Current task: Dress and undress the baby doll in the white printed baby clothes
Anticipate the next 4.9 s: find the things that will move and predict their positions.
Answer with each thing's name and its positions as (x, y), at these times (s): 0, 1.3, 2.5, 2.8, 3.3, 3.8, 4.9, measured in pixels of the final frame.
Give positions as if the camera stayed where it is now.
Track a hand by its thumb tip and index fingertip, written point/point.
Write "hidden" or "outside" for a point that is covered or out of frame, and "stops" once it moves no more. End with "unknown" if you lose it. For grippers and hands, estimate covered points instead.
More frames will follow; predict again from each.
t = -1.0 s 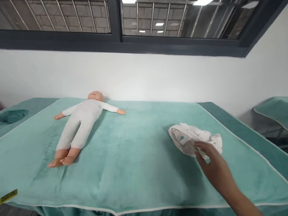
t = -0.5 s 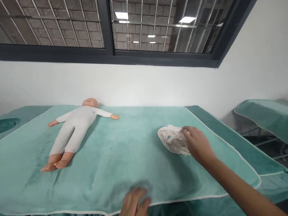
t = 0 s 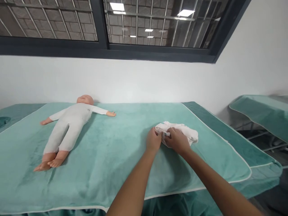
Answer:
white printed baby shirt: (165, 130) (161, 136) (110, 138) (108, 138) (113, 132) (129, 143) (130, 130)
white printed baby pants: (188, 134) (205, 152) (192, 145) stops
left hand: (162, 132)/(159, 131) (146, 128)/(147, 132) (96, 116)/(97, 116) (99, 116)/(102, 114) (84, 122)/(80, 126) (88, 126)/(93, 123) (121, 122)/(120, 116)
right hand: (168, 136)/(168, 134) (190, 137)/(189, 129) (163, 133)/(165, 128) (122, 143)/(122, 128) (149, 120)/(141, 114) (159, 119)/(155, 116) (137, 122)/(139, 114)

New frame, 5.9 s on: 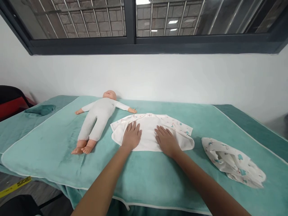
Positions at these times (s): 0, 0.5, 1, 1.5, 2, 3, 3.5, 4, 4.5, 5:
left hand: (141, 131)/(140, 125) (114, 132)/(112, 127) (112, 124)/(114, 122) (112, 124)/(112, 122) (124, 150)/(133, 145) (121, 149)/(124, 154) (121, 149)/(123, 153) stops
right hand: (157, 137)/(155, 131) (167, 153)/(164, 148) (166, 150)/(165, 151) (166, 149)/(165, 151) (166, 154)/(164, 152) (187, 131)/(190, 130) (194, 122)/(193, 121) (190, 117)/(190, 116) (168, 120)/(168, 118) (172, 119)/(169, 119)

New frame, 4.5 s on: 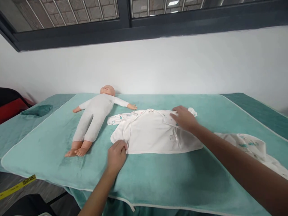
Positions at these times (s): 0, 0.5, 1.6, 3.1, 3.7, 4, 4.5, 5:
left hand: (121, 148)/(126, 152) (122, 148)/(125, 152) (120, 150)/(125, 154) (127, 154)/(134, 150) (120, 149)/(126, 152) (120, 151)/(124, 155) stops
right hand: (173, 115)/(173, 112) (177, 114)/(173, 114) (144, 122)/(148, 114) (135, 143)/(131, 133) (135, 146)/(130, 140) (148, 158)/(142, 147) (183, 151)/(175, 147) (187, 151)/(180, 150)

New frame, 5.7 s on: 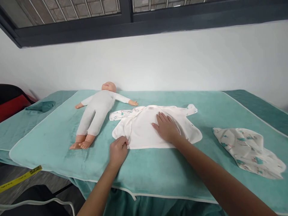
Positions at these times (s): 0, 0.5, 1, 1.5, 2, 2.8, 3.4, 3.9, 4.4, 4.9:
baby doll with white cloth body: (100, 103) (100, 103) (100, 103) (100, 103) (100, 103) (100, 103) (100, 103) (100, 103) (100, 101) (111, 100)
white printed baby shirt: (153, 127) (153, 127) (152, 127) (153, 127) (153, 127) (153, 127) (147, 130) stops
left hand: (123, 144)/(127, 147) (123, 144)/(127, 148) (122, 146)/(126, 149) (121, 146)/(125, 149) (122, 146)/(125, 148) (120, 146)/(124, 149) (104, 138)/(111, 133) (88, 109)/(94, 113) (91, 98)/(100, 104) (97, 99)/(107, 102)
right hand: (153, 124)/(156, 116) (154, 117)/(159, 111) (143, 119)/(147, 111) (130, 130)/(132, 121) (132, 121)/(135, 114) (126, 148)/(125, 137) (157, 142)/(159, 131) (106, 103)/(111, 97) unknown

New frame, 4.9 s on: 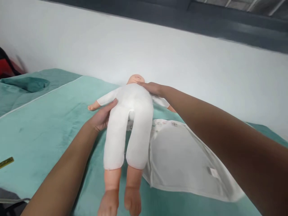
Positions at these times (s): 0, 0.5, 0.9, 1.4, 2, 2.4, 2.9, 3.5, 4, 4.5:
baby doll with white cloth body: (132, 103) (192, 137) (193, 143) (193, 144) (210, 152) (202, 151) (204, 150) (200, 147) (200, 147) hidden
white printed baby shirt: (178, 156) (178, 156) (178, 156) (165, 162) (170, 160) (171, 162) (172, 159) (170, 159) (179, 151) (193, 153)
left hand: (118, 100)/(127, 106) (193, 150)/(189, 142) (185, 138)/(179, 148) (165, 137)/(169, 137) (148, 130)/(148, 125) (161, 135)/(157, 130) (161, 129)/(157, 123) (177, 135)/(176, 128) (209, 141)/(214, 138) (194, 184)/(191, 169)
right hand: (138, 83)/(143, 91) (195, 113)/(189, 119) (193, 115)/(192, 121) (151, 127)/(154, 125) (165, 131)/(166, 129) (162, 129)/(165, 128) (216, 134)/(213, 136) (229, 148)/(218, 151) (228, 155)/(218, 146) unknown

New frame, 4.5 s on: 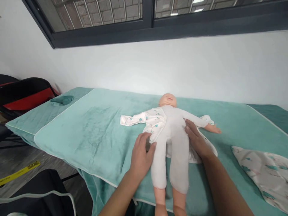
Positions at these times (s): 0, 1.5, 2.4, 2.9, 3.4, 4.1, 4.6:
white printed baby shirt: (155, 125) (151, 127) (151, 126) (149, 126) (152, 126) (153, 129) (151, 121)
left hand: (154, 143)/(153, 135) (129, 120)/(132, 113) (132, 123)/(134, 120) (131, 124)/(134, 122) (143, 149)/(148, 143) (143, 143)/(144, 145) (175, 119)/(176, 114)

